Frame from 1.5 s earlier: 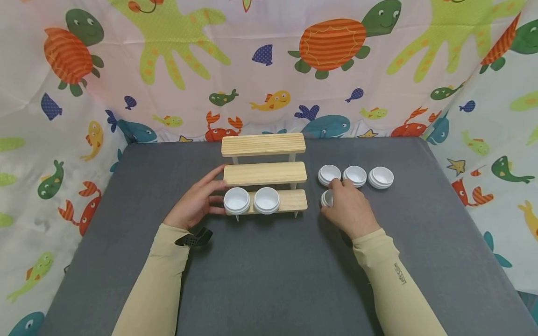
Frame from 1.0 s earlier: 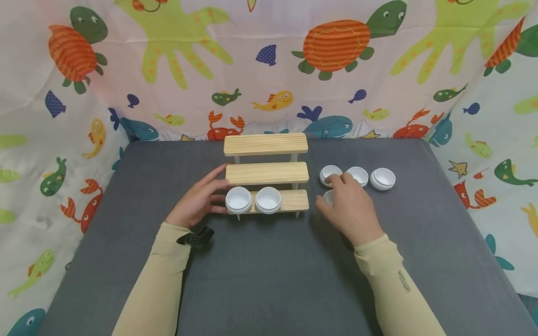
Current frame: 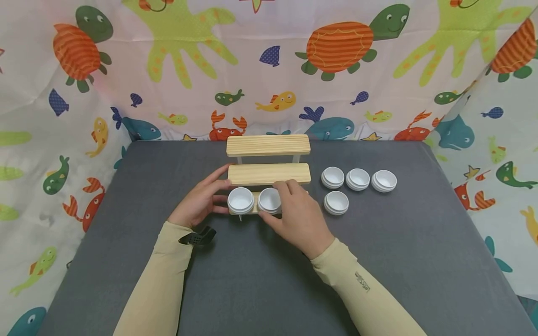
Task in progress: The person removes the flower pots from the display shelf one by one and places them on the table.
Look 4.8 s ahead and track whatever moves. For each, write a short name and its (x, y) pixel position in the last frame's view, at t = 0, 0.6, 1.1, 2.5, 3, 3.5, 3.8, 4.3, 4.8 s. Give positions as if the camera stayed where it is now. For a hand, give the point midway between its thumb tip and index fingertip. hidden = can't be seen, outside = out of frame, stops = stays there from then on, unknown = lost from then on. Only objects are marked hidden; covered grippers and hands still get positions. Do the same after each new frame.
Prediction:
small white flower pot: (270, 200) (271, 200) (283, 203) (353, 202) (362, 203) stops
right hand: (270, 200) (268, 199) (280, 201) (350, 199) (362, 200) stops

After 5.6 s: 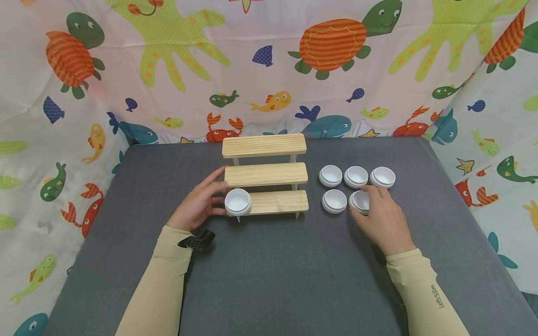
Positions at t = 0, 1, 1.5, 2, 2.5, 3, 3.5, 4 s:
small white flower pot: (238, 202) (238, 202) (238, 202) (237, 201) (237, 201) (244, 202) (265, 200) (292, 197)
right hand: (359, 198) (306, 189) (248, 200) (234, 202) (234, 201) (241, 201) (262, 199) (289, 196)

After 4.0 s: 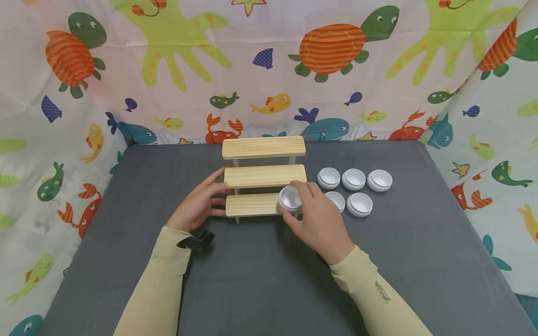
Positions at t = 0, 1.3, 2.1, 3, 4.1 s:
small white flower pot: (291, 199) (368, 197) (387, 201) stops
right hand: (288, 197) (365, 195) (386, 198) stops

